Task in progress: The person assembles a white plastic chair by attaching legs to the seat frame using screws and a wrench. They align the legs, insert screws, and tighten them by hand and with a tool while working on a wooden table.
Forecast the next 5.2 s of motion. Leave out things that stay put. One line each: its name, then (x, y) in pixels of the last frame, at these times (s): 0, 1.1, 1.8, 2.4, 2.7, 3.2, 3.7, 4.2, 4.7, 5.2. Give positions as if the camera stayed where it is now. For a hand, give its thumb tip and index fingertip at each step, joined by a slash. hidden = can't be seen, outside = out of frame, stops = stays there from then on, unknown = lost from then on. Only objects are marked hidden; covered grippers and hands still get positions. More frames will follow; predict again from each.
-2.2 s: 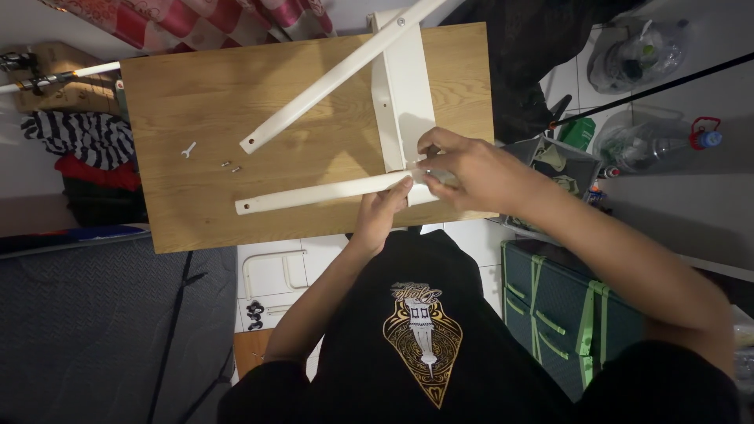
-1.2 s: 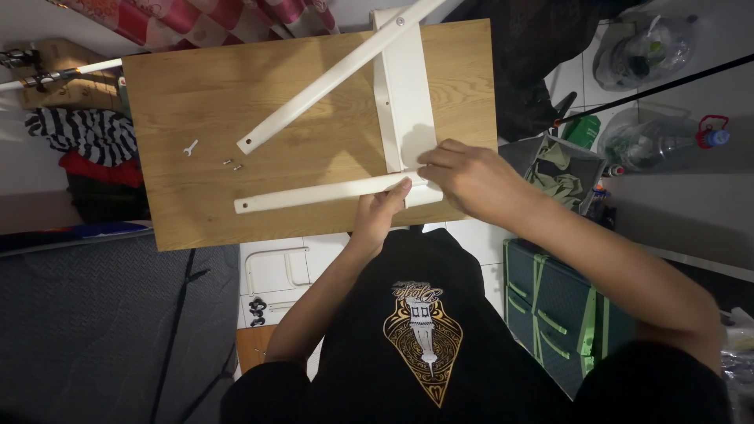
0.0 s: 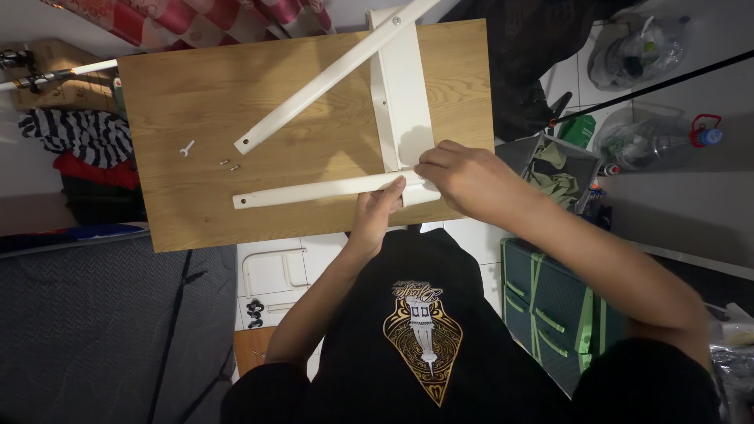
white metal leg bar: (357, 185) (364, 189) (360, 187) (358, 186) (359, 186) (361, 185) (366, 183) (364, 180) (356, 184) (320, 190)
silver hex key: hidden hidden (416, 174) (420, 188) (418, 180) (415, 168) (452, 152) (448, 148) (433, 153) hidden
left hand: (399, 181)/(406, 179) (413, 182)/(417, 179) (410, 180)/(414, 176) (407, 178)/(410, 176) (406, 179)/(408, 176) (408, 180)/(410, 169) (402, 191)/(405, 177) (395, 183)/(401, 174) (388, 187)/(392, 180) (349, 191)/(359, 184)
right hand: (441, 184)/(419, 169) (439, 190)/(430, 179) (429, 185)/(414, 162) (436, 198)/(419, 183) (448, 187)/(425, 172) (450, 180)/(425, 171) (446, 190)/(430, 171) (440, 179)/(428, 167) (425, 182)/(411, 165) (382, 187)/(370, 169)

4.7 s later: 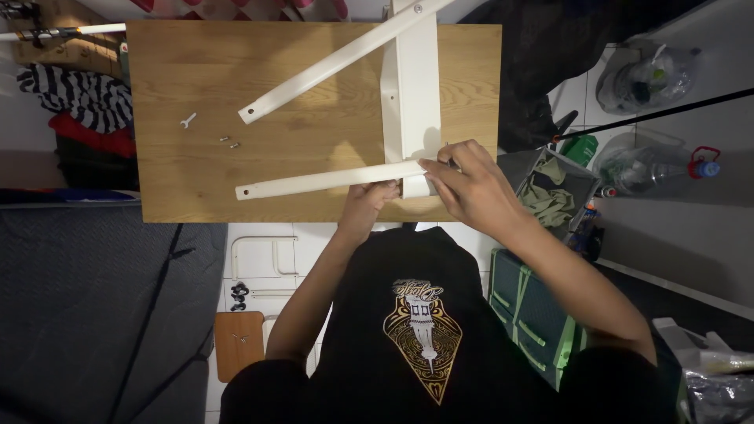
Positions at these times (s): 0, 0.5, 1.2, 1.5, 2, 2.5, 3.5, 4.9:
white metal leg bar: (362, 174) (325, 176) (272, 172) (240, 169) (233, 166) (233, 166) (233, 166) (303, 169)
silver hex key: (447, 152) hidden hidden hidden hidden (256, 167) stops
small flat wrench: hidden hidden (326, 182) (319, 178) (272, 173) (241, 171) (248, 167) (248, 167)
left hand: (392, 182)/(396, 175) (352, 181)/(363, 175) (303, 185)/(317, 174) (293, 185)/(306, 175) (236, 193)/(242, 189) (224, 172)/(223, 173) (290, 194)/(292, 190) (379, 163)/(394, 160)
right hand: (432, 181)/(421, 162) (389, 181)/(379, 161) (339, 184)/(326, 163) (333, 188)/(312, 169) (275, 251)/(267, 249) (241, 160)/(245, 156) (269, 246)/(264, 236) (378, 170)/(373, 160)

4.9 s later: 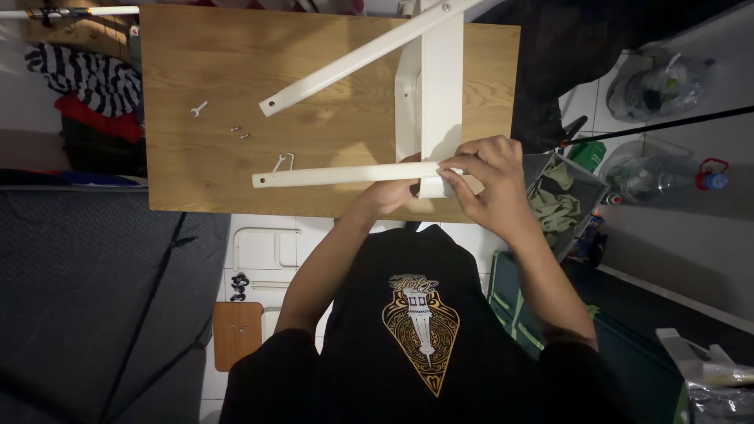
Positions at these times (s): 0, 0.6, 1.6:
white metal leg bar: (379, 173) (376, 170) (283, 194)
silver screw: hidden (438, 167) (391, 206)
left hand: (428, 166)/(441, 163) (426, 159)/(435, 163) (369, 200)/(381, 198)
right hand: (447, 176)/(445, 166) (443, 172)/(442, 160) (404, 204)/(404, 196)

